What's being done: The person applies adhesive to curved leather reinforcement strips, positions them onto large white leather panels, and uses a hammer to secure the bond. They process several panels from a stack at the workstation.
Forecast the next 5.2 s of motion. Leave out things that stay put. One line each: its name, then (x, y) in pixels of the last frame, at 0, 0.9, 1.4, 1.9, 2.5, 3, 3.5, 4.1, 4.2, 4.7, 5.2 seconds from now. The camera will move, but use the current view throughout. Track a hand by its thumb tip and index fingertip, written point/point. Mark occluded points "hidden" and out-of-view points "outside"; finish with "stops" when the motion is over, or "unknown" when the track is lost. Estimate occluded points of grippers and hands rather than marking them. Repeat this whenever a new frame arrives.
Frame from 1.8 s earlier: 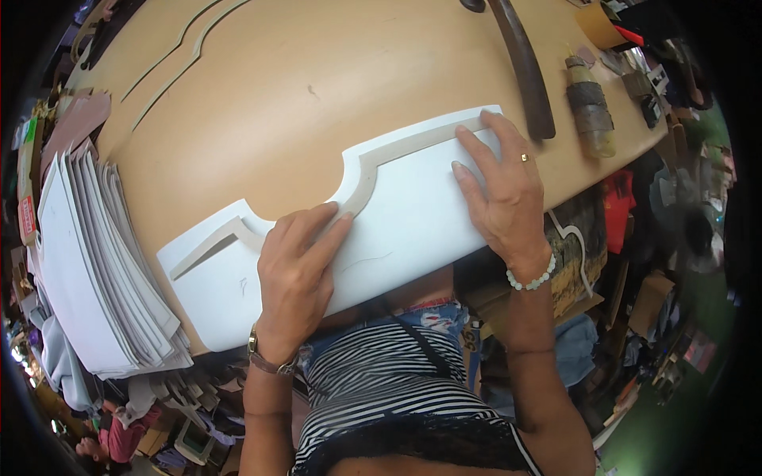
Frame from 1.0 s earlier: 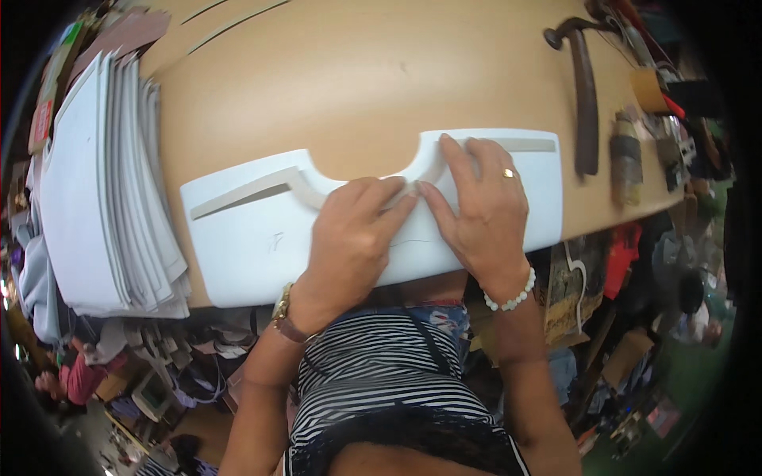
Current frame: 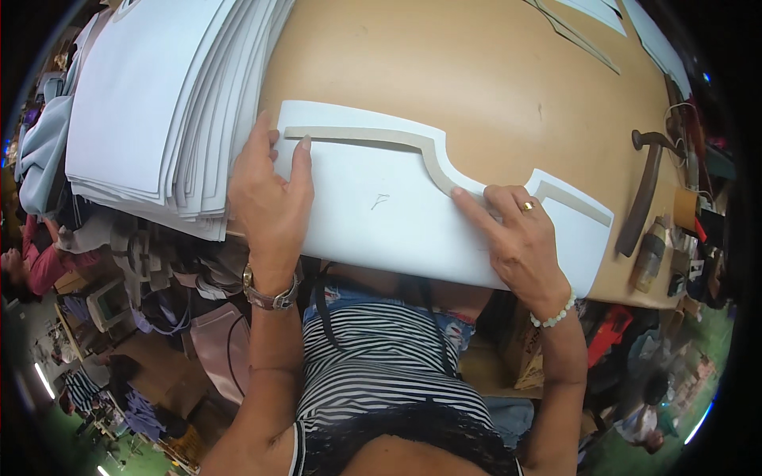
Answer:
curved beige reinforcement strip: (479, 205) (483, 197) (484, 201) (485, 202) (484, 202) (484, 202) (487, 203) (485, 206) (485, 204) (488, 193) (488, 193)
dark wooden-handled hammer: (645, 188) (645, 188) (645, 188) (645, 188) (645, 188) (645, 188) (645, 188) (645, 188) (645, 188) (645, 188) (657, 244)
left hand: (300, 146)/(267, 118) (313, 137)/(300, 105) (363, 150)/(390, 132) (370, 152)/(394, 136) (369, 161)/(386, 138) (351, 175)/(366, 146) (340, 180)/(311, 131) (338, 166)/(323, 119) (335, 164)/(321, 118) (345, 138)/(335, 107) (517, 282)/(546, 259)
right hand: (491, 224)/(464, 190) (479, 216)/(437, 162) (475, 218)/(438, 164) (476, 214)/(438, 156) (473, 222)/(434, 151) (474, 220)/(435, 151) (477, 219)/(437, 148) (360, 164)/(344, 112) (366, 169)/(350, 115) (560, 156)/(581, 120) (634, 270)/(645, 259)

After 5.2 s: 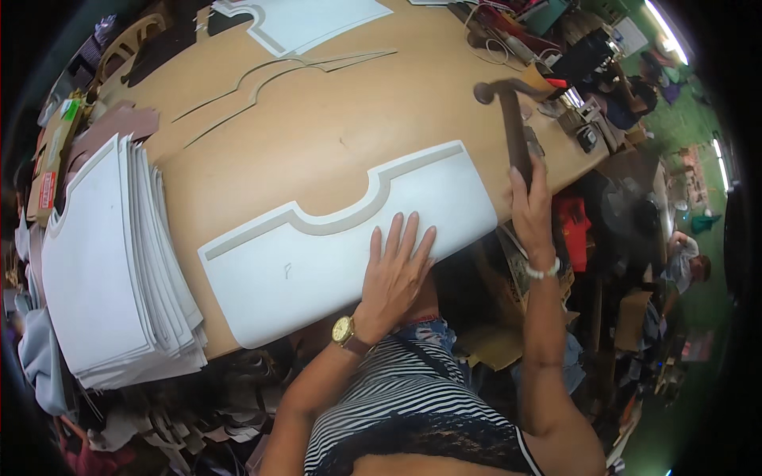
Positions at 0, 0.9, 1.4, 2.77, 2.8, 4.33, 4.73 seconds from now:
white leather panel marked F: (351, 256) (351, 256) (351, 256) (351, 256) (351, 256) (352, 256) (124, 341)
curved beige reinforcement strip: (343, 224) (343, 224) (343, 224) (343, 224) (343, 224) (346, 228) (46, 315)
dark wooden-handled hammer: (514, 133) (427, 193) (417, 221) (245, 227) (246, 238) (484, 110) (484, 110)
left hand: (428, 263)/(433, 229) (429, 258)/(423, 225) (398, 283)/(382, 252) (389, 295)/(374, 269) (389, 296)/(374, 270) (247, 310)/(220, 305) unknown
right hand: (511, 170)/(517, 153) (454, 221)/(455, 182) (448, 248)/(449, 210) (300, 249)/(255, 223) (297, 249)/(251, 224) (477, 191)/(487, 187) (351, 118)/(335, 73)

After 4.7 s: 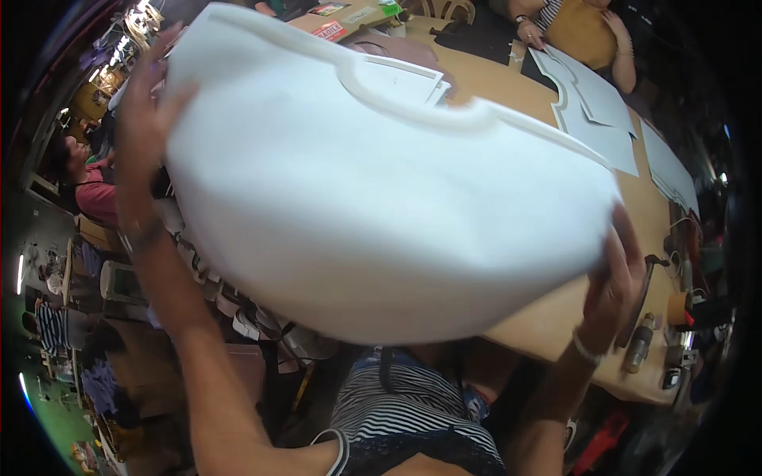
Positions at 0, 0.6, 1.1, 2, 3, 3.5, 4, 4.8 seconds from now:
white leather panel marked F: (387, 202) (319, 131) (326, 129) stops
curved beige reinforcement strip: (411, 115) (341, 65) hidden hidden hidden (322, 62) stops
white leather panel with pink back: hidden hidden (215, 384) (232, 397) (316, 324) (492, 350) (528, 290) (512, 289)
left hand: (197, 80)/(178, 38) (287, 126)/(264, 115) (208, 231)/(197, 230) (264, 389)/(240, 391) (321, 334)/(329, 322) (399, 323)/(411, 318) (486, 286)/(495, 245) (532, 130)/(539, 126)
right hand: (602, 239)/(609, 205) (397, 122)/(425, 89) (407, 206)/(437, 178) (419, 218)/(440, 185) (355, 344)/(353, 320) (577, 372)/(575, 372) (566, 315)/(592, 303) (548, 308)/(571, 295)

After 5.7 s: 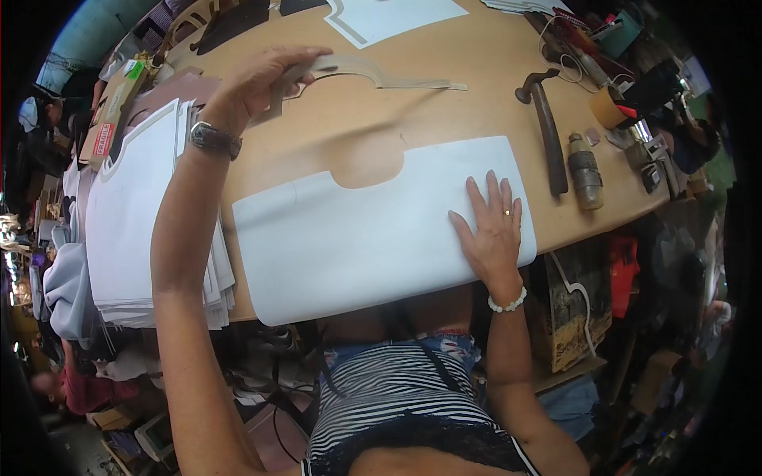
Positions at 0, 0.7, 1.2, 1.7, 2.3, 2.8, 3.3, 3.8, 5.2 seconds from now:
white leather panel with pink back: (381, 238) (381, 238) (381, 238) (381, 238) (403, 257) (401, 269) stops
curved beige reinforcement strip: (321, 62) (302, 54) (151, 80) (142, 148) (397, 247) (385, 240) (389, 240) (387, 235) (386, 231)
curved beige reinforcement strip: (363, 130) (344, 73) (371, 51) (368, 66) stops
left hand: (314, 51)/(328, 53) (278, 46)/(302, 44) (126, 99)/(165, 54) (121, 239)/(120, 178) (365, 261)/(384, 247) (358, 261)/(382, 241) (363, 259)/(384, 241) (359, 258)/(382, 240) (356, 252)/(379, 235)
right hand: (453, 215)/(472, 181) (374, 120)/(393, 89) (394, 97)/(404, 65) (428, 174)/(432, 136) (459, 261)/(474, 220) (485, 234)/(497, 206) (495, 224)/(503, 200) (494, 219)/(502, 191) (506, 207)/(509, 182)

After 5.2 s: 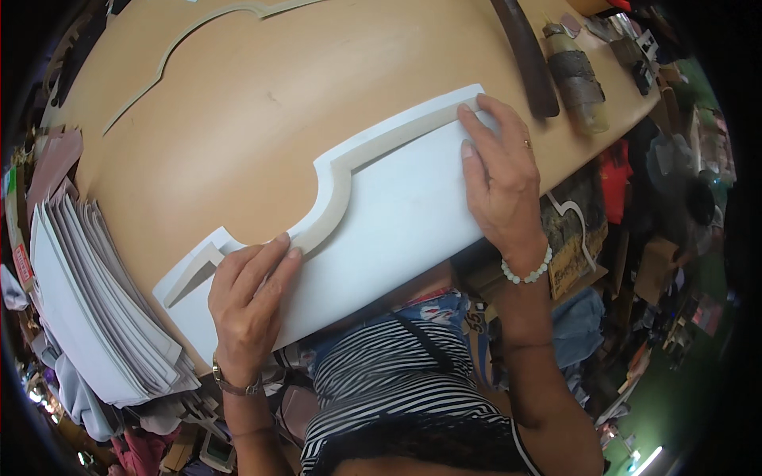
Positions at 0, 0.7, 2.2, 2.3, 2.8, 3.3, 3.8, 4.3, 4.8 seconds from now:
curved beige reinforcement strip: (298, 246) (300, 246) (296, 249) (296, 248) (301, 246) (303, 244) (305, 241) (316, 233) (277, 262)
left hand: (276, 276)/(292, 250) (284, 276)/(294, 250) (282, 278)/(292, 250) (281, 278)/(292, 249) (286, 280)/(298, 249) (290, 277)/(297, 247) (294, 276)/(301, 245) (268, 297)/(252, 278) (197, 299)/(181, 288)
right hand: (468, 147)/(466, 110) (476, 149)/(470, 108) (491, 151)/(512, 87) (489, 151)/(496, 94) (463, 152)/(454, 111) (408, 184)/(391, 142) (349, 217)/(351, 166) (347, 218)/(346, 166) (281, 247)/(241, 228)

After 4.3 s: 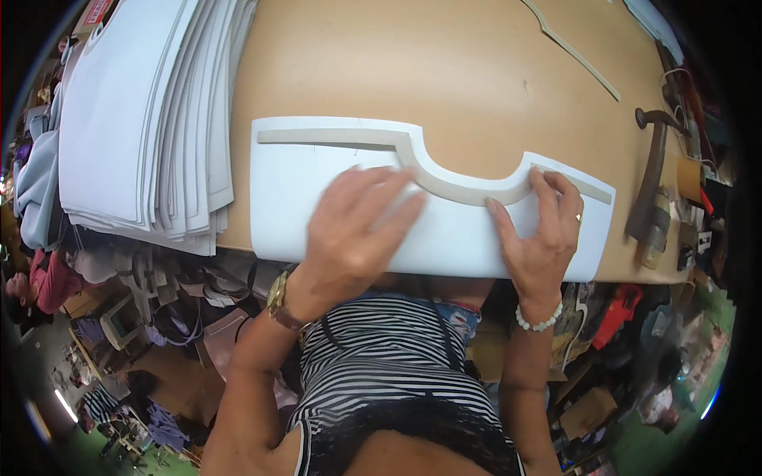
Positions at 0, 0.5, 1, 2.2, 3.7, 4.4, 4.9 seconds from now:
left hand: (397, 216)/(411, 189) (314, 165)/(312, 140) (340, 132)/(351, 116) (297, 176)/(287, 147) (300, 178)/(279, 144) (299, 174)/(291, 130) (308, 183)/(314, 146)
right hand: (499, 204)/(536, 173) (445, 185)/(441, 144) (437, 182)/(440, 143) (444, 187)/(436, 149) (448, 182)/(413, 138) (445, 175)/(408, 135) (434, 171)/(377, 133)

